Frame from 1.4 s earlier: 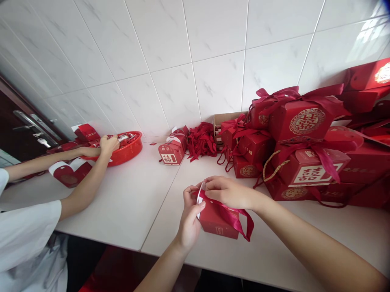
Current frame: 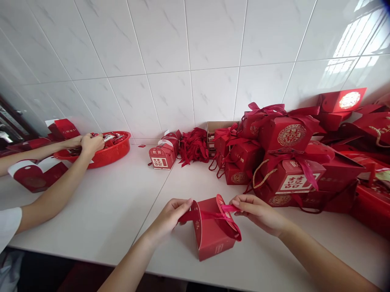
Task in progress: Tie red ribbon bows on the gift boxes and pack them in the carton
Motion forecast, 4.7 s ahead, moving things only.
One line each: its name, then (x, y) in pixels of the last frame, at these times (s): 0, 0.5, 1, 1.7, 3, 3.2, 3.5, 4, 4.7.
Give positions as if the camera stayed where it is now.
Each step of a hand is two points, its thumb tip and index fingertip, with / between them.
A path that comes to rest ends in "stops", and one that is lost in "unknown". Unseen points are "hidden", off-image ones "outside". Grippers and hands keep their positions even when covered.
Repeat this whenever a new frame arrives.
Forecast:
left hand: (193, 199)/(190, 218) (173, 224)/(157, 237) (182, 230)/(167, 242) (196, 206)/(184, 228) (202, 218)/(185, 226) (198, 220)/(183, 229) (175, 222)/(176, 218) (181, 230)/(176, 206) (155, 212)/(160, 210)
right hand: (233, 203)/(238, 214) (265, 211)/(273, 223) (253, 212)/(260, 220) (243, 206)/(235, 205) (233, 217)/(248, 220) (233, 217)/(248, 220) (252, 207)/(250, 202) (243, 221)/(235, 221) (265, 193)/(264, 196)

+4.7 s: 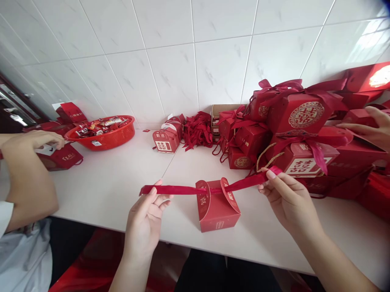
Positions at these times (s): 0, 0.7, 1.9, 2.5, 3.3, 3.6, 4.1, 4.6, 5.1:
red satin ribbon: (216, 191) (217, 170) (217, 159) (215, 162) (215, 194) (214, 194) stops
left hand: (157, 188)/(161, 187) (191, 133)/(193, 131) (222, 153)/(222, 165) (211, 153)/(213, 131) (169, 195)/(171, 192) (219, 215)/(212, 181) (217, 206)/(213, 191) (205, 196)/(193, 189) (204, 200)/(182, 203)
right hand: (267, 175)/(266, 178) (246, 129)/(244, 141) (225, 161)/(210, 155) (234, 160)/(218, 157) (262, 193)/(258, 181) (233, 201)/(217, 191) (225, 202)/(215, 194) (221, 200)/(231, 200) (227, 197)/(244, 204)

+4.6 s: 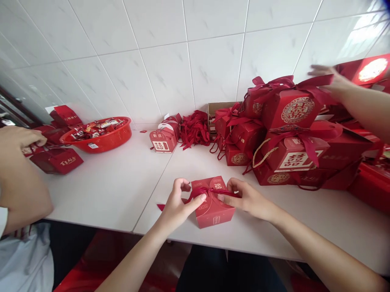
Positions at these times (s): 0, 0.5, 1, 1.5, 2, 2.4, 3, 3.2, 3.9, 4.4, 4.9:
small red gift box: (213, 202) (213, 202) (214, 204) (216, 208) (218, 209) (219, 209) (218, 208) (218, 208) (219, 208) (219, 211) (218, 211)
red satin ribbon: (210, 191) (210, 192) (213, 192) (223, 185) (224, 180) (222, 183) (224, 186) (222, 183) (220, 188) (208, 190) (220, 184)
left hand: (203, 193)/(191, 186) (202, 196)/(180, 201) (204, 194)/(203, 189) (224, 188)/(224, 186) (225, 181)/(224, 194) (221, 184)/(223, 189) (221, 183)/(223, 191) (219, 181)/(223, 185) (204, 190)/(195, 191) (207, 190)/(204, 208) (220, 178)/(219, 170)
right hand: (218, 196)/(228, 196) (224, 193)/(241, 199) (231, 186)/(243, 199) (238, 176)/(236, 181) (230, 172)/(232, 170) (225, 190)/(223, 183) (240, 175)/(236, 170) (226, 193)/(220, 182) (222, 192)/(215, 194) (216, 191)/(209, 192) (215, 188)/(222, 205)

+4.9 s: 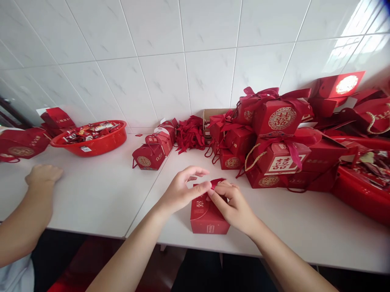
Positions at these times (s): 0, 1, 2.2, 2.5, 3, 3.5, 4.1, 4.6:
red satin ribbon: (213, 187) (209, 191) (215, 198) (217, 209) (216, 208) (212, 200) (216, 201) (212, 204)
left hand: (213, 180)/(212, 173) (201, 193)/(205, 195) (202, 191)/(207, 193) (203, 196)/(208, 200) (203, 194)/(208, 194) (198, 191)/(202, 191) (204, 193)/(202, 198) (204, 195)/(202, 197)
right hand: (208, 190)/(215, 207) (214, 193)/(210, 195) (227, 199)/(220, 190) (220, 220)/(218, 196) (224, 199)/(203, 196) (225, 209)/(204, 210) (230, 201)/(222, 211) (229, 208)/(211, 216)

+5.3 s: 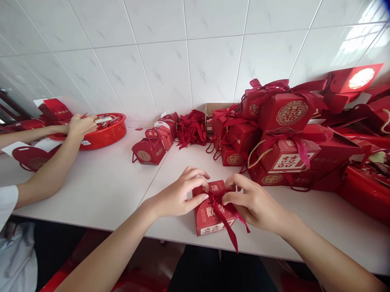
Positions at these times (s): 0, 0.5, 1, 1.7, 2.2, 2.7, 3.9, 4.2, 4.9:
small red gift box: (214, 209) (213, 210) (212, 209) (210, 209) (209, 211) (208, 211) (211, 211) (217, 216) (213, 219)
red satin ribbon: (214, 200) (215, 202) (214, 202) (218, 200) (219, 202) (217, 199) (219, 200) (221, 207) (213, 208)
left hand: (205, 195)/(207, 195) (210, 206)/(204, 200) (214, 190)/(198, 194) (213, 193)/(214, 196) (216, 200)/(194, 196) (214, 200)/(192, 197) (216, 201)/(205, 201) (215, 204)/(204, 209) (212, 184)/(198, 202)
right hand: (233, 196)/(223, 206) (232, 207)/(214, 218) (232, 208)/(214, 220) (228, 195)/(223, 183) (225, 195)/(227, 196) (229, 191)/(237, 197) (234, 195)/(241, 202) (230, 190)/(226, 188) (214, 209)/(217, 213)

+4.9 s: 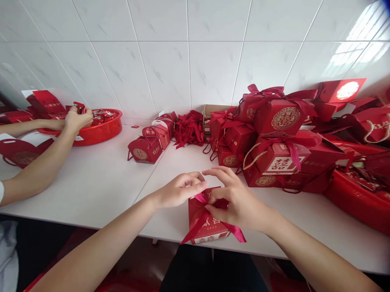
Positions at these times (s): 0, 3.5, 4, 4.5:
small red gift box: (209, 217) hidden (228, 100) (229, 105)
red satin ribbon: (209, 207) hidden (228, 75) (227, 86)
left hand: (209, 183)/(195, 201) (171, 196)/(173, 196) stops

